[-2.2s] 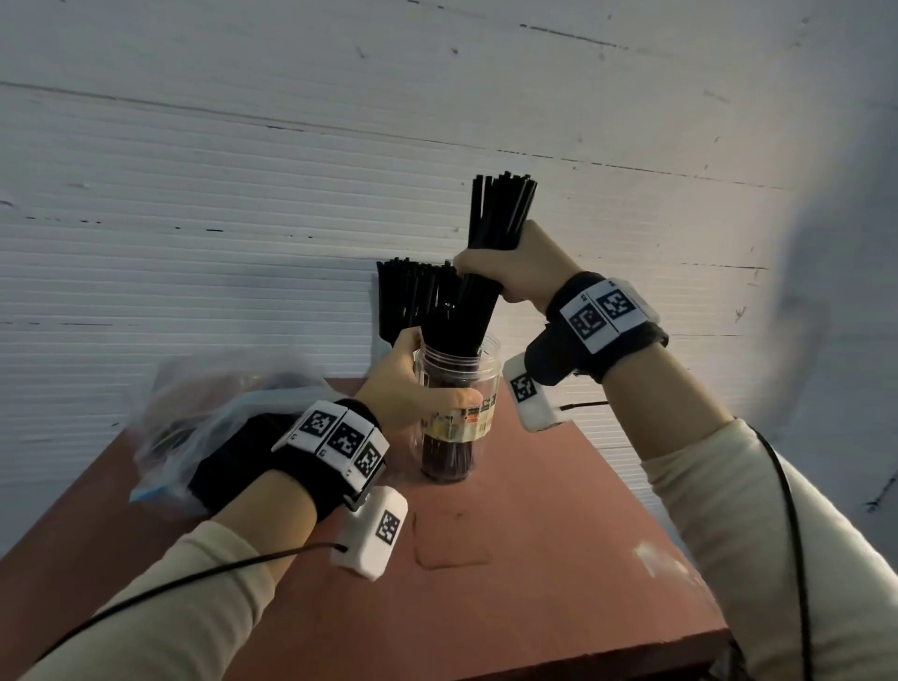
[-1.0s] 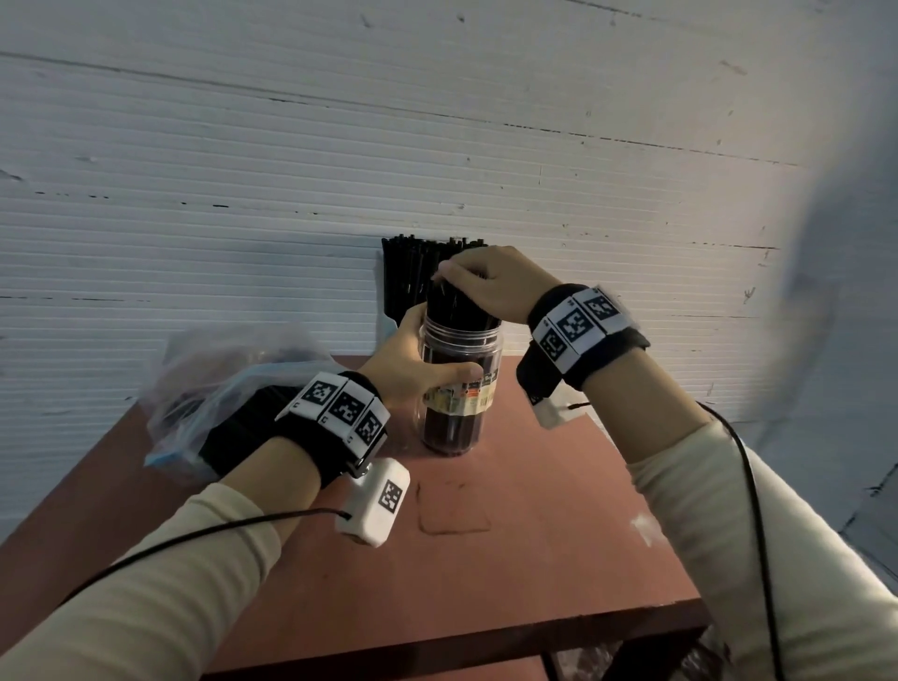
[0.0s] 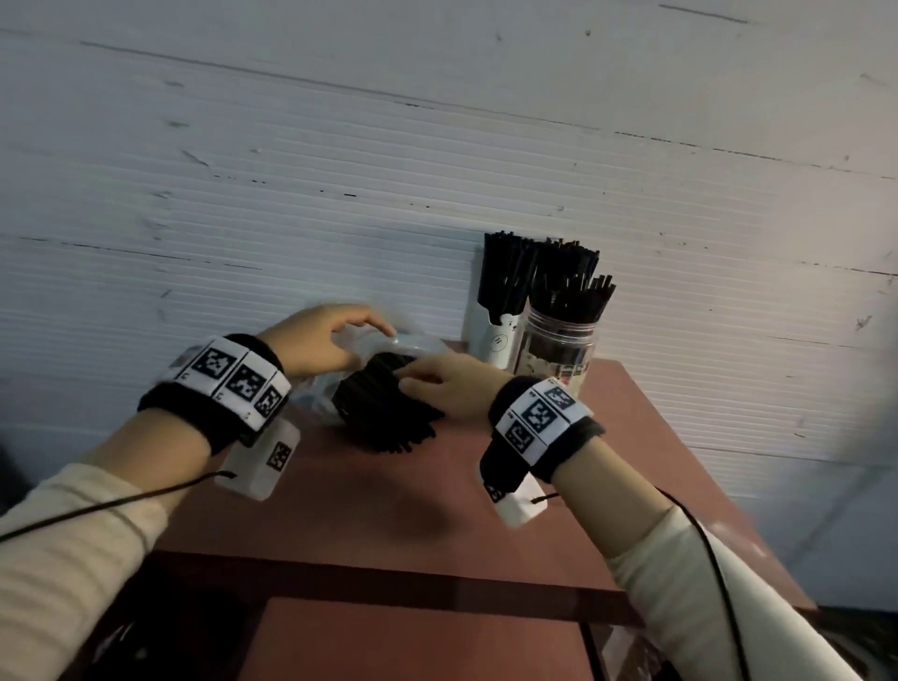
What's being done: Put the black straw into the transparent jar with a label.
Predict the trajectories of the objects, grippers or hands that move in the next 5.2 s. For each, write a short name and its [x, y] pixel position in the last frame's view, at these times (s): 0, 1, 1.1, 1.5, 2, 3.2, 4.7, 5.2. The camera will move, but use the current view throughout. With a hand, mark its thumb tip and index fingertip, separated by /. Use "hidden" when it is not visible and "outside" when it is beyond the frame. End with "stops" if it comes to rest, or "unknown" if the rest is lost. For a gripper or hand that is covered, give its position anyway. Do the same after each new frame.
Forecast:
bundle of black straws: hidden [375, 385] [378, 380] [410, 374] [511, 356] [550, 380] [562, 311] hidden
left hand: [367, 365]/[399, 336] [349, 353]/[389, 330] [350, 360]/[390, 333] [381, 382]/[401, 335] [509, 374]/[484, 380] [579, 435]/[552, 452] [569, 359]/[546, 302] [581, 368]/[524, 282]
right hand: [403, 380]/[394, 374] [382, 400]/[363, 378] [393, 396]/[366, 378] [449, 408]/[412, 388] [517, 361]/[497, 320] [508, 391]/[509, 366] [561, 260]/[546, 255] [543, 269]/[537, 236]

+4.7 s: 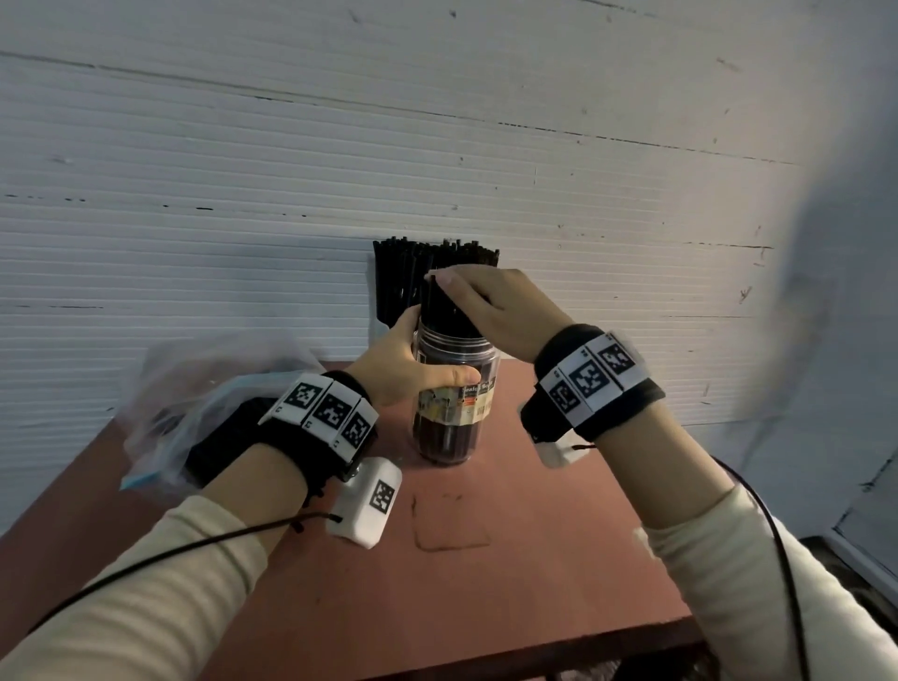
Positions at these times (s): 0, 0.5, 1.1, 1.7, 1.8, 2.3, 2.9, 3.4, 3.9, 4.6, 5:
bundle of black straws: hidden hidden hidden hidden [234, 452] [245, 438] [290, 431] [386, 444] [360, 403] [335, 369] [402, 363]
left hand: [472, 377]/[443, 314] [482, 388]/[415, 294] [220, 430]/[235, 403] [206, 430]/[240, 379] [206, 426]/[239, 378] [197, 432]/[241, 379] [268, 453]/[285, 386] [365, 455]/[372, 435] [353, 425]/[350, 405] [371, 385]/[364, 391] [465, 380]/[451, 383]
right hand: [443, 269]/[430, 264] [420, 283]/[413, 244] [245, 445]/[265, 440] [236, 475]/[216, 432] [239, 471]/[218, 432] [252, 459]/[229, 431] [325, 466]/[289, 441] [392, 474]/[346, 441] [445, 366]/[419, 395] [404, 338]/[395, 278] [365, 259]/[404, 136]

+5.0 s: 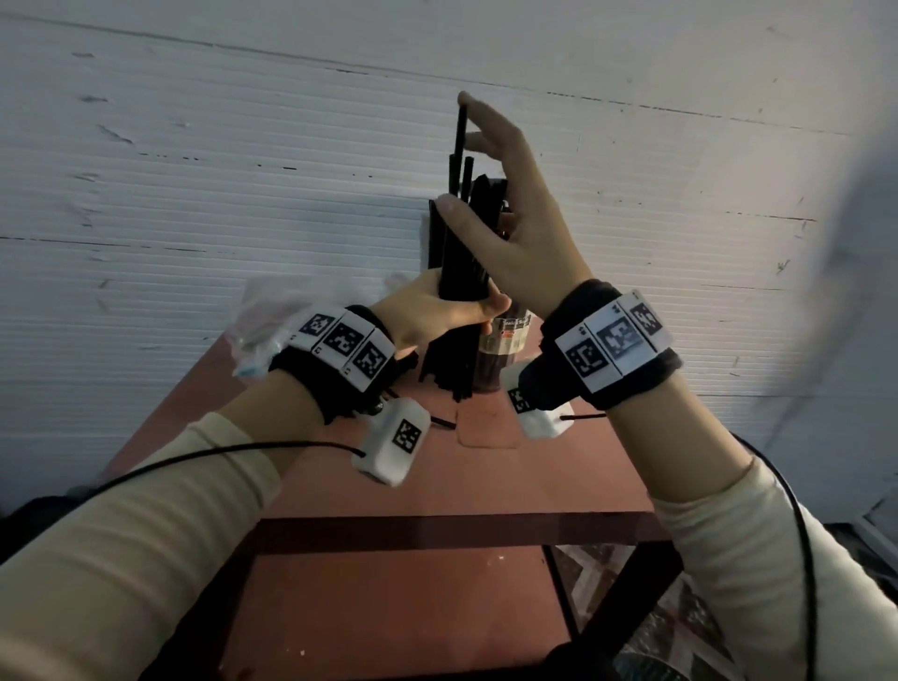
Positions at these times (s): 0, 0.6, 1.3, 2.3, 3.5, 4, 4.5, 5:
bundle of black straws: [462, 281] [508, 335] [516, 342] [571, 175] [520, 233] [500, 262] [499, 264] hidden
left hand: [508, 300]/[495, 309] [544, 358]/[540, 356] [560, 365]/[541, 390] [533, 285]/[460, 203] [517, 305]/[494, 264] [521, 304]/[494, 265] [519, 304]/[494, 264] [511, 314]/[472, 257]
right hand: [445, 192]/[477, 100] [495, 266]/[496, 257] [504, 288]/[501, 265] [550, 145]/[561, 149] [485, 214]/[502, 227] [504, 205]/[489, 211] [488, 213]/[483, 219] [494, 223]/[492, 189]

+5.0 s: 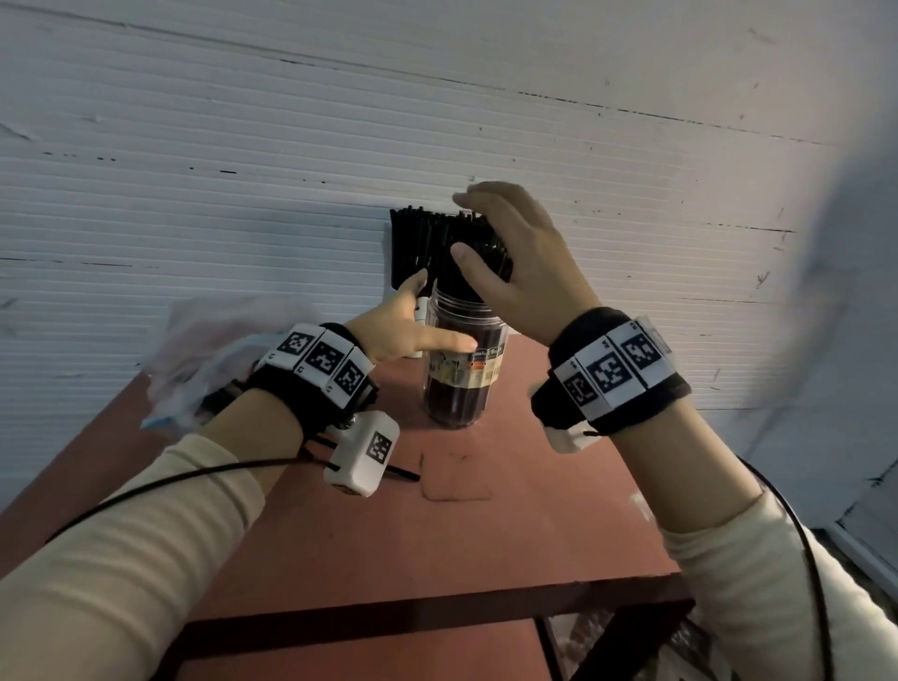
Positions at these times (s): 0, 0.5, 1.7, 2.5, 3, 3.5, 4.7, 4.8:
bundle of black straws: hidden hidden [291, 385] [301, 380] [385, 384] [467, 327] [485, 340] [502, 296]
left hand: [482, 345]/[438, 275] [255, 343]/[259, 321] [260, 354]/[302, 320] [263, 366]/[296, 330] [371, 432]/[396, 352] [504, 351]/[483, 373] [530, 397]/[513, 397] [535, 374]/[516, 343]
right hand: [459, 242]/[457, 201] [369, 467]/[370, 429] [298, 400]/[283, 379] [325, 394]/[296, 381] [402, 415]/[359, 402] [481, 243]/[468, 184] [438, 330]/[461, 332] [454, 291]/[470, 296]

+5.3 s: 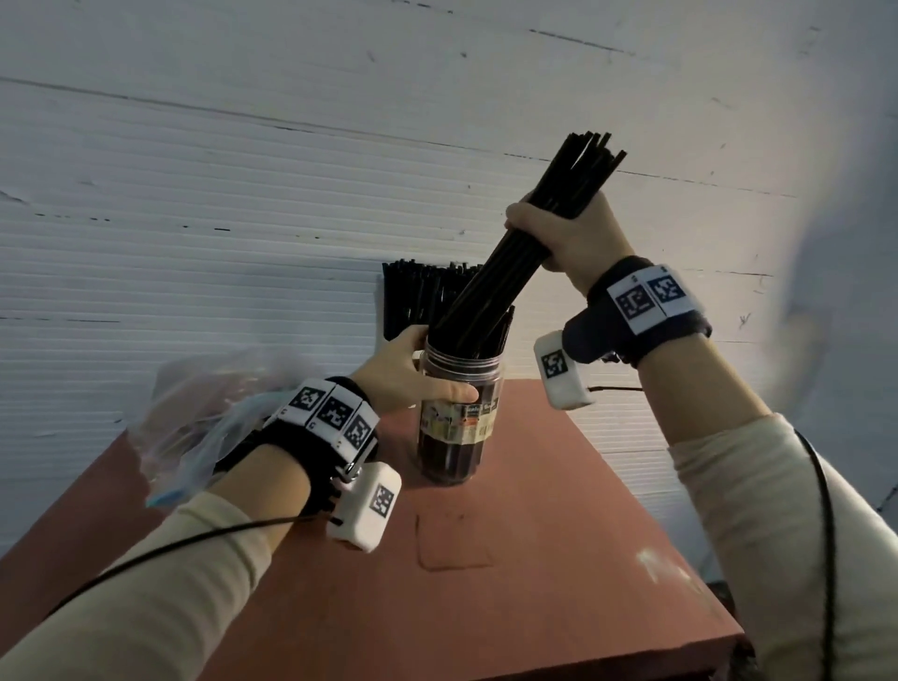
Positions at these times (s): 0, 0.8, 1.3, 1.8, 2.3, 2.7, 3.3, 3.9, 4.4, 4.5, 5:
bundle of black straws: [522, 246] [474, 311] [461, 342] hidden hidden hidden hidden hidden hidden hidden hidden
left hand: [480, 395]/[452, 337] [476, 395]/[445, 334] [475, 394]/[448, 340] [488, 395]/[453, 335] [349, 385]/[359, 346] [241, 449]/[293, 428] [242, 419]/[296, 382] [235, 422]/[282, 380] [233, 420]/[279, 378] [234, 421]/[280, 378] [254, 429]/[285, 385]
right hand: [504, 213]/[513, 217] [445, 284]/[466, 279] [454, 296]/[446, 277] [433, 312]/[424, 276] [391, 389]/[395, 386] [350, 501]/[340, 479] [271, 457]/[303, 413] [292, 473]/[276, 451] [286, 444]/[271, 429] [283, 447]/[269, 432] [308, 462]/[286, 445]

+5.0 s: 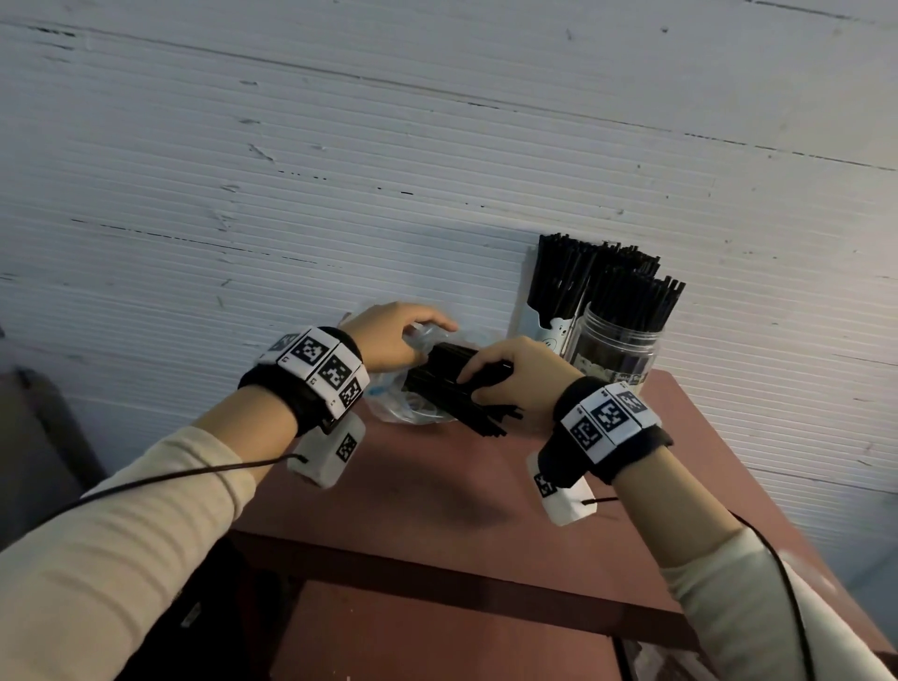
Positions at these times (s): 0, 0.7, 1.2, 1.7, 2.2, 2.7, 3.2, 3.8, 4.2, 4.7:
bundle of black straws: [463, 365] [594, 365] [591, 389] [588, 396] [632, 379] [774, 229] [704, 226] [716, 230] [682, 244] [655, 280]
left hand: [432, 360]/[460, 328] [586, 387]/[571, 389] [648, 411]/[616, 424] [623, 422]/[597, 455] [636, 455]/[654, 425] [669, 365]/[584, 256] [636, 364]/[627, 315] [622, 326]/[628, 306] [639, 331]/[617, 302] [641, 369]/[600, 310]
right hand: [474, 394]/[457, 377] [600, 361]/[577, 336] [592, 324]/[575, 307] [582, 348]/[581, 304] [578, 402]/[577, 383] [732, 209]/[739, 216] [680, 205]/[684, 214] [679, 216]/[682, 229] [651, 229]/[656, 246] [659, 242]/[692, 200]

